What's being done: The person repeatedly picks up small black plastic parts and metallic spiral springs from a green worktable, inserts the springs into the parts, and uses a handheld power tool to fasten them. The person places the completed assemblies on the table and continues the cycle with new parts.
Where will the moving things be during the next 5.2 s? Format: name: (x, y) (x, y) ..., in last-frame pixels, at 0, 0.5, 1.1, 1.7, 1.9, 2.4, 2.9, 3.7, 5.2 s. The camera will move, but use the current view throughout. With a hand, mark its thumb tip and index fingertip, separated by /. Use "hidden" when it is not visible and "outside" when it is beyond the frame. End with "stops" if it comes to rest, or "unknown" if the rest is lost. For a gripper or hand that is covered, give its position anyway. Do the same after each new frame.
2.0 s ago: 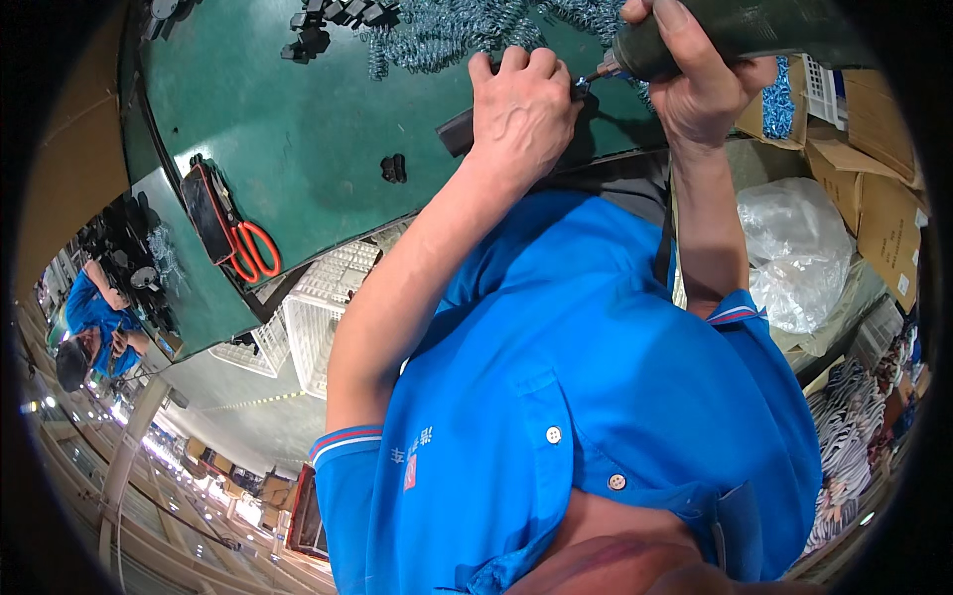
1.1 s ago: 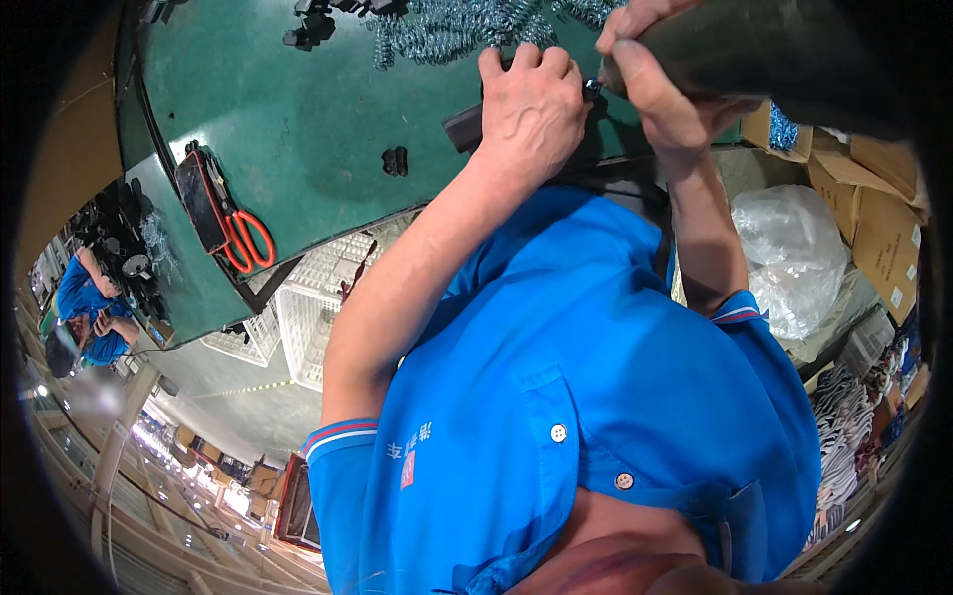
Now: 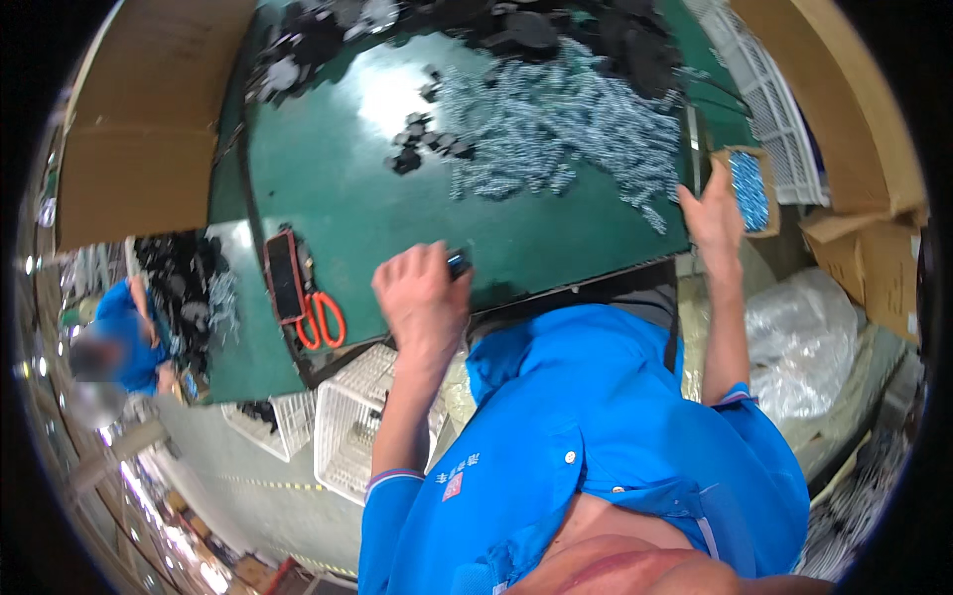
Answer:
dark green electric screwdriver: (694, 149) (693, 176) stops
black oval plastic part: hidden (506, 43) (529, 31) (563, 249) (571, 258) (579, 259) stops
metal spiral spring: hidden hidden hidden hidden hidden hidden (627, 173) (572, 188) (582, 215)
small blue screw: hidden hidden hidden hidden (668, 298) (675, 279) stops
left hand: (460, 274)/(441, 247) (374, 307)/(346, 287) (509, 48)/(503, 25) (531, 269)/(558, 281) (553, 287)/(559, 298) (538, 253)/(524, 243) (629, 197)/(615, 191) (573, 205)/(569, 191) (531, 213)/(516, 190)
right hand: (684, 189)/(719, 160) (749, 192)/(755, 192) (750, 195)/(752, 200) (723, 254)/(724, 251) (668, 297)/(668, 297) (672, 280)/(671, 278) (669, 286)/(674, 275) (686, 255)/(689, 236) (491, 150)/(479, 135)

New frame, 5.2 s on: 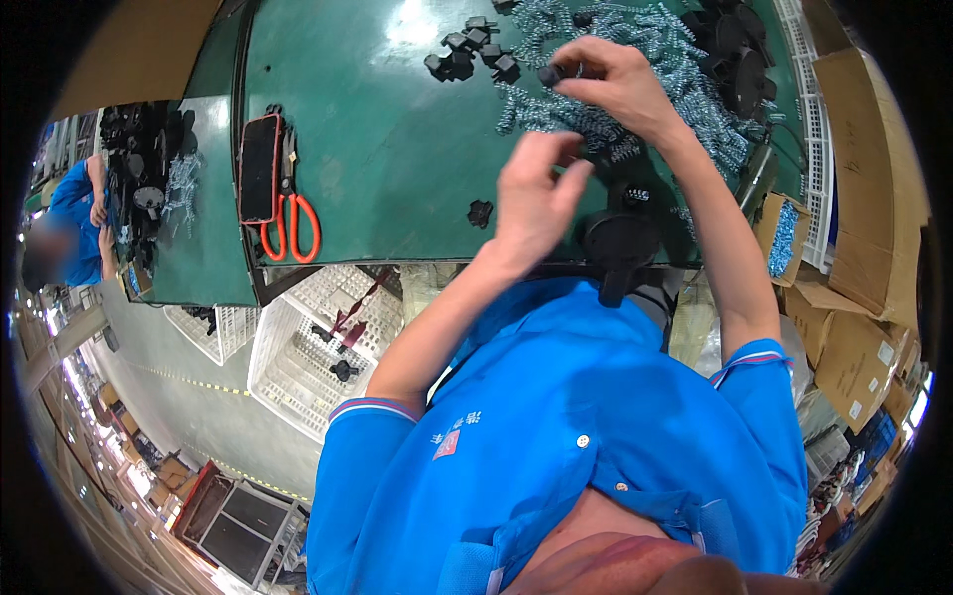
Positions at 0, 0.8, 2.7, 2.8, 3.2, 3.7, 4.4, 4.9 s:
dark green electric screwdriver: (749, 176) (749, 176) (749, 176) (749, 176) (749, 176) (748, 212) (808, 228) (797, 225)
black oval plastic part: (619, 241) (619, 241) (619, 232) (618, 232) (621, 235) (619, 225) (556, 210) (554, 210)
small black plastic cap: (551, 74) (683, 206) (630, 207) (630, 209) (633, 211) (637, 212) (646, 213) (646, 216)
small blue screw: (691, 288) (691, 288) (691, 288) (691, 288) (691, 288) (691, 288) (703, 232) (682, 221)
left hand: (584, 170)/(577, 140) (607, 215)/(602, 177) (629, 223)/(635, 182) (628, 225)/(634, 185) (625, 226)/(629, 193) (628, 228)/(633, 194) stops
right hand: (564, 86)/(555, 65) (675, 224)/(684, 195) (643, 224)/(644, 203) (642, 224)/(643, 203) (641, 223)/(643, 203) (730, 206)/(780, 192) (800, 209)/(803, 189) (769, 200)/(773, 183)

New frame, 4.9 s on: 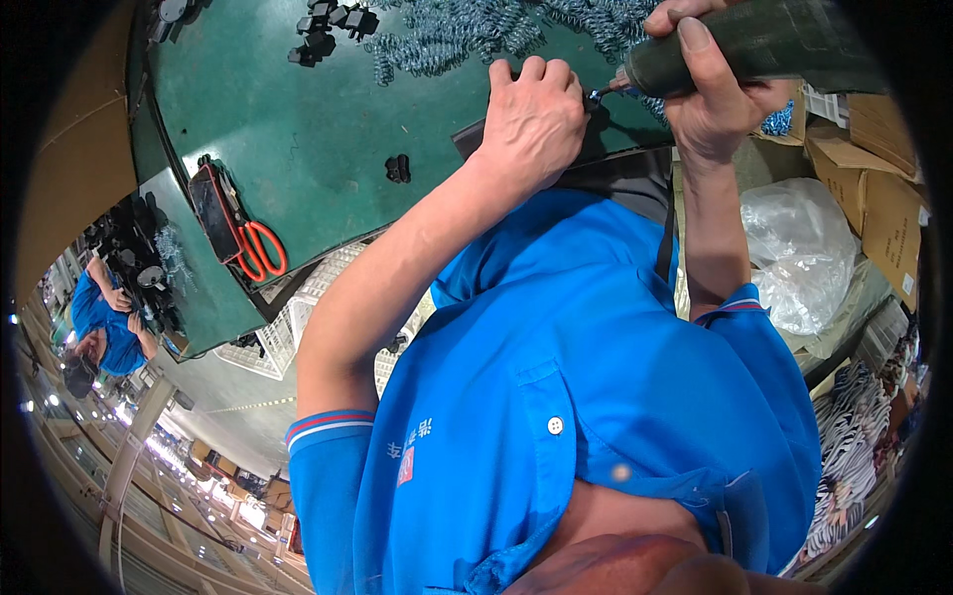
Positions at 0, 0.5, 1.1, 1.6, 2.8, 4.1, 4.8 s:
dark green electric screwdriver: (752, 45) (754, 60) (716, 25) (725, 27) (707, 50) stops
black oval plastic part: (479, 134) (484, 135) (480, 135) (515, 126) hidden hidden hidden
metal spiral spring: hidden hidden hidden hidden hidden outside (448, 8)
small blue screw: (596, 95) (591, 94) (577, 93) (569, 92) hidden hidden hidden
small blue screw: hidden hidden hidden hidden (694, 176) (664, 179) (666, 181)
left hand: (578, 118)/(570, 88) (580, 117)/(567, 95) (566, 120)/(569, 85) (561, 122)/(552, 79) outside (497, 9)/outside (458, 13)/(456, 8)
right hand: (705, 27)/(703, 3) (656, 48)/outside (616, 80)/outside (694, 54)/(747, 40) (703, 182)/(697, 178) (668, 185)/(662, 181) (670, 186)/(664, 180)

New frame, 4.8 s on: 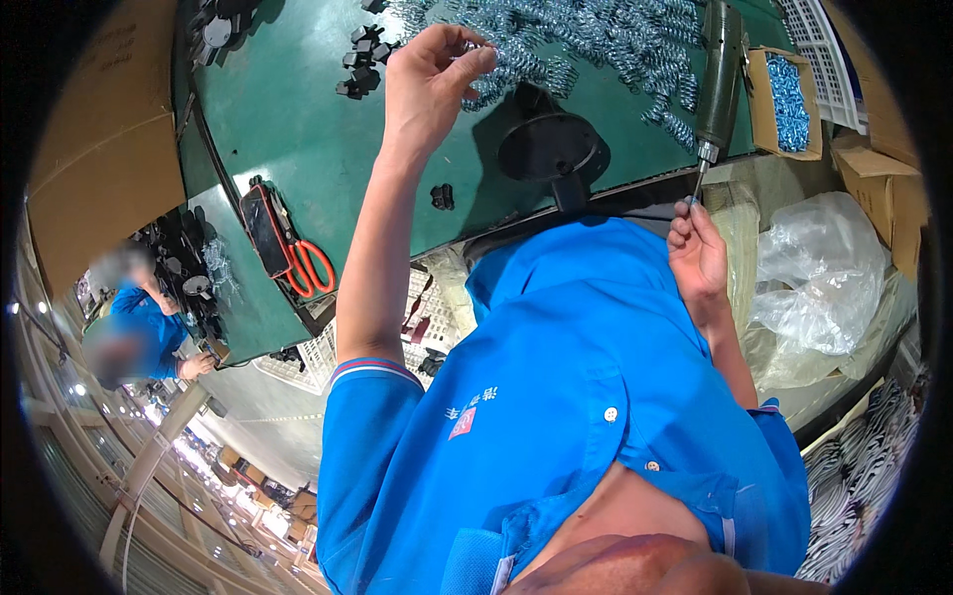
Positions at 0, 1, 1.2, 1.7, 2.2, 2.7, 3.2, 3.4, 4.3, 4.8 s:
small black plastic cap: hidden (405, 49) (467, 70) (570, 129) (552, 81) (582, 86) (581, 87) (597, 69) (562, 76) (548, 84)
metal spiral spring: (479, 49) (532, 96) (532, 96) (532, 96) (532, 96) (546, 88) (549, 82) (537, 75) (532, 91) (531, 97)
left hand: (489, 53)/(487, 47) (409, 60)/(395, 48) (453, 88)/(450, 65) (524, 143)/(514, 117) (547, 133)/(515, 100) (538, 92)/(536, 77) (539, 83)/(540, 73) (519, 66)/(521, 63) (540, 95)/(527, 81) (529, 103)/(510, 79)
right hand: (697, 208)/(691, 203) (713, 209)/(703, 203) (697, 187)/(693, 169) (587, 134)/(576, 106) (555, 92)/(560, 74) (581, 94)/(568, 79) (557, 97)/(563, 86) (565, 72)/(576, 65) (569, 91)/(566, 61) (550, 96)/(549, 72)

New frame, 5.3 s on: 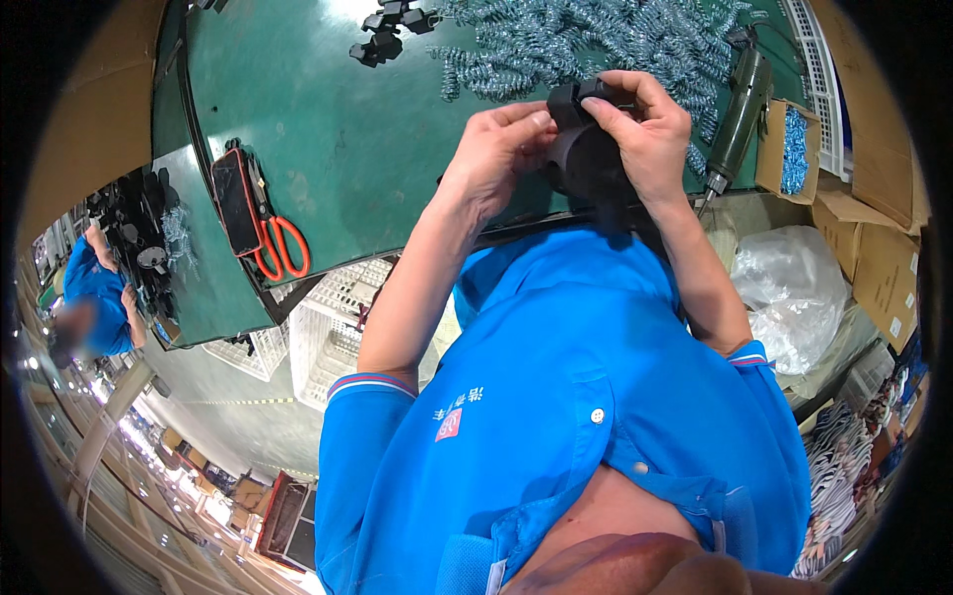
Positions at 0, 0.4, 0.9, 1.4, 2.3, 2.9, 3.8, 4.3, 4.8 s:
dark green electric screwdriver: (739, 116) (739, 116) (739, 116) (739, 116) (739, 116) (741, 118) (797, 137) (792, 137) (789, 127)
black oval plastic part: (590, 161) (590, 198) (600, 215) (589, 189) (602, 178) (572, 163) (531, 164) stops
small black plastic cap: (590, 94) (597, 133) (630, 154) (636, 160) (612, 151) (627, 144) (634, 148) stops
small blue screw: hidden hidden hidden hidden hidden (696, 222) (656, 153) (646, 148) (644, 152)
left hand: (545, 114)/(557, 109) (562, 147)/(582, 130) (589, 155)/(610, 159) (609, 154)/(610, 134) (611, 171)/(611, 130) (615, 162)/(611, 126) (620, 159)/(612, 132) stops
right hand: (587, 105)/(597, 85) (594, 145)/(605, 121) (623, 169)/(630, 152) (632, 173)/(642, 158) (630, 161)/(626, 139) (723, 110)/(772, 92) (770, 104)/(766, 82) (703, 115)/(755, 76) (692, 130)/(714, 50)

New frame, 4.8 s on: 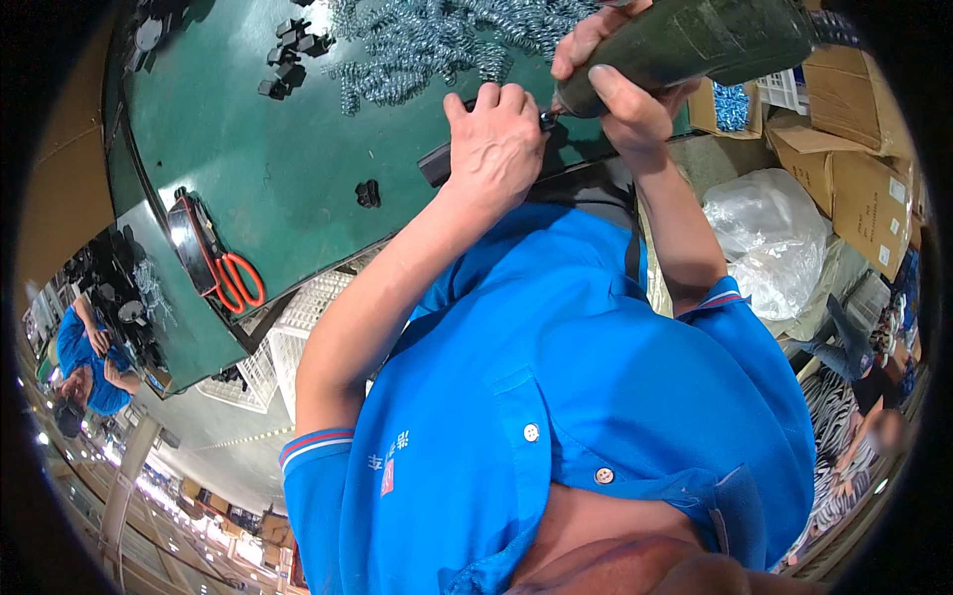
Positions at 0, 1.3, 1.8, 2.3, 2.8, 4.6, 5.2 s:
dark green electric screwdriver: (688, 45) (658, 50) stops
black oval plastic part: hidden hidden hidden hidden (192, 7) (471, 142) (496, 147)
left hand: (538, 135)/(524, 108) (297, 349)/(275, 344) outside (136, 5)/(129, 23) (170, 4)/outside (482, 157)/(425, 160) (470, 87)/(447, 79)
right hand: (577, 78)/outside (636, 88)/(652, 51) (690, 49)/(701, 30) (757, 68)/(758, 62) (747, 45)/(748, 41) (652, 180)/(649, 178) (638, 187)/(629, 185)

